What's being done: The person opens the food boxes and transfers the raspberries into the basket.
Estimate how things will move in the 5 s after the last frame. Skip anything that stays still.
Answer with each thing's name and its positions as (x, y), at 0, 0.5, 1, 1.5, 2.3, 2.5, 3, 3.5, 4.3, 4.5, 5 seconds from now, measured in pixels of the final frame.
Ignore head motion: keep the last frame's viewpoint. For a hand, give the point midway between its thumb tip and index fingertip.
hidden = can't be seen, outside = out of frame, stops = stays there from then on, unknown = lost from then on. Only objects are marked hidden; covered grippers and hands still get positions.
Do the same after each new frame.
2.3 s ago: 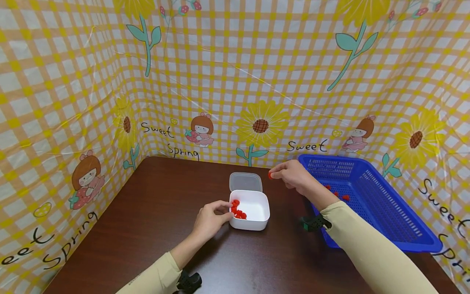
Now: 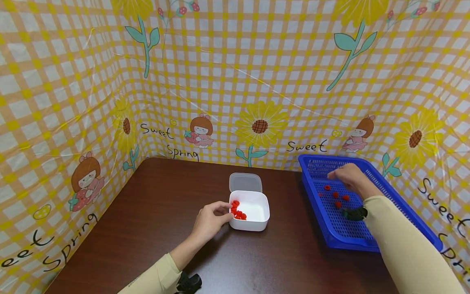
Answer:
right hand: (343, 178) (316, 168) (294, 172) (275, 182) (258, 193) (256, 195) (252, 197) (250, 202) stops

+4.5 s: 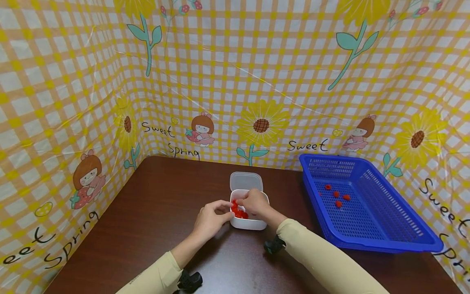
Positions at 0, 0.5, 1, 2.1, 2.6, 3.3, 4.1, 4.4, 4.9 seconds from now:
red raspberry: (235, 202) (235, 202) (235, 202) (235, 203) (235, 203) (237, 203) (244, 193) (253, 185) (272, 172)
right hand: (251, 203) (250, 204) (250, 204) (249, 204) (249, 205) (251, 205) (258, 193) (266, 185) (286, 172)

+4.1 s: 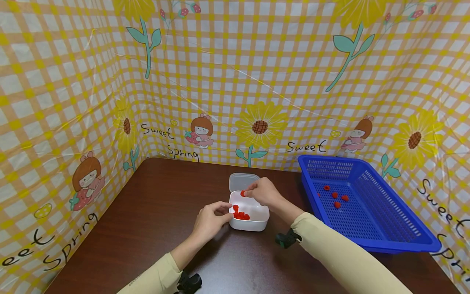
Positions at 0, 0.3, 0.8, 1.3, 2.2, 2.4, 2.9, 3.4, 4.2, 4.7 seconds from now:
red raspberry: (243, 194) (252, 186) (270, 173) (294, 166) (323, 172) (327, 176) (330, 185) (332, 188) (328, 202) (328, 202)
right hand: (257, 193) (265, 186) (285, 173) (308, 167) (336, 172) (339, 177) (343, 185) (346, 187) (341, 182) (315, 173)

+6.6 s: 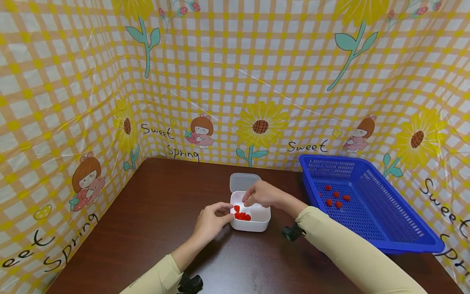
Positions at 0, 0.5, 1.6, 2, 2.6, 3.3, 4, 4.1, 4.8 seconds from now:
red raspberry: (248, 218) (248, 218) (247, 218) (247, 219) (243, 211) (241, 208) hidden hidden hidden
right hand: (256, 203) (255, 211) (261, 214) (265, 213) (260, 213) (258, 209) stops

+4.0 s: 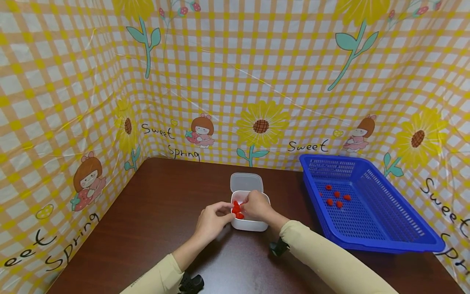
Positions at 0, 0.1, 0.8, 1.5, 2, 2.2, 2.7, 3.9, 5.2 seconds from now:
red raspberry: hidden hidden hidden (244, 201) (251, 191) (256, 187) (276, 177) (324, 179) (324, 198)
right hand: (256, 208) (256, 208) (258, 209) (258, 202) (264, 191) (268, 187) (290, 177) (335, 178) (332, 176)

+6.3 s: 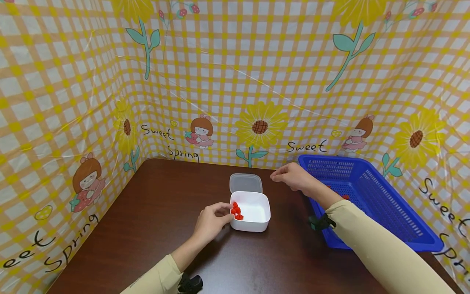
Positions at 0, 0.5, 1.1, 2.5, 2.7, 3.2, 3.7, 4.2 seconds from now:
right hand: (284, 177) (269, 186) (256, 193) (250, 206) stops

